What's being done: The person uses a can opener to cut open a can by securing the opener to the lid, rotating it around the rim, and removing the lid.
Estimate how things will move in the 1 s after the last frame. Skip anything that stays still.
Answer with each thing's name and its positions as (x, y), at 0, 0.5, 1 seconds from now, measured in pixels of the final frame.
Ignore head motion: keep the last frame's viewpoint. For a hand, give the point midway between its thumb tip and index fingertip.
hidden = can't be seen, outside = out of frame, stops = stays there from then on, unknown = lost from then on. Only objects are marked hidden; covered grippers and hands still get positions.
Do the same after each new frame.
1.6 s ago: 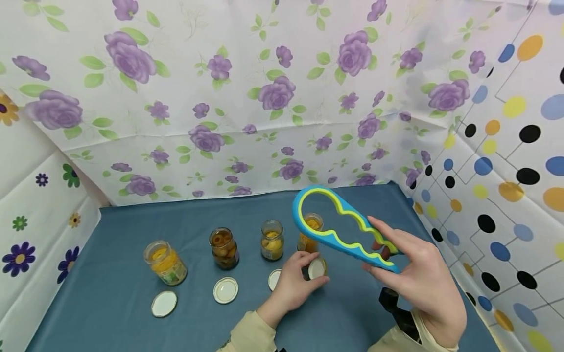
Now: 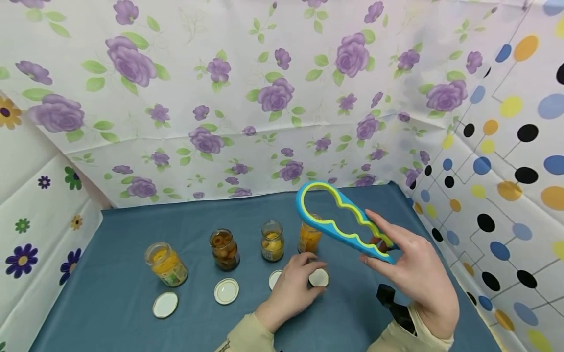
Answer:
blue and green jar opener: (347, 222) (359, 201) (364, 230)
left hand: (322, 274) (282, 283) (250, 286)
right hand: (360, 234) (362, 211) (362, 233)

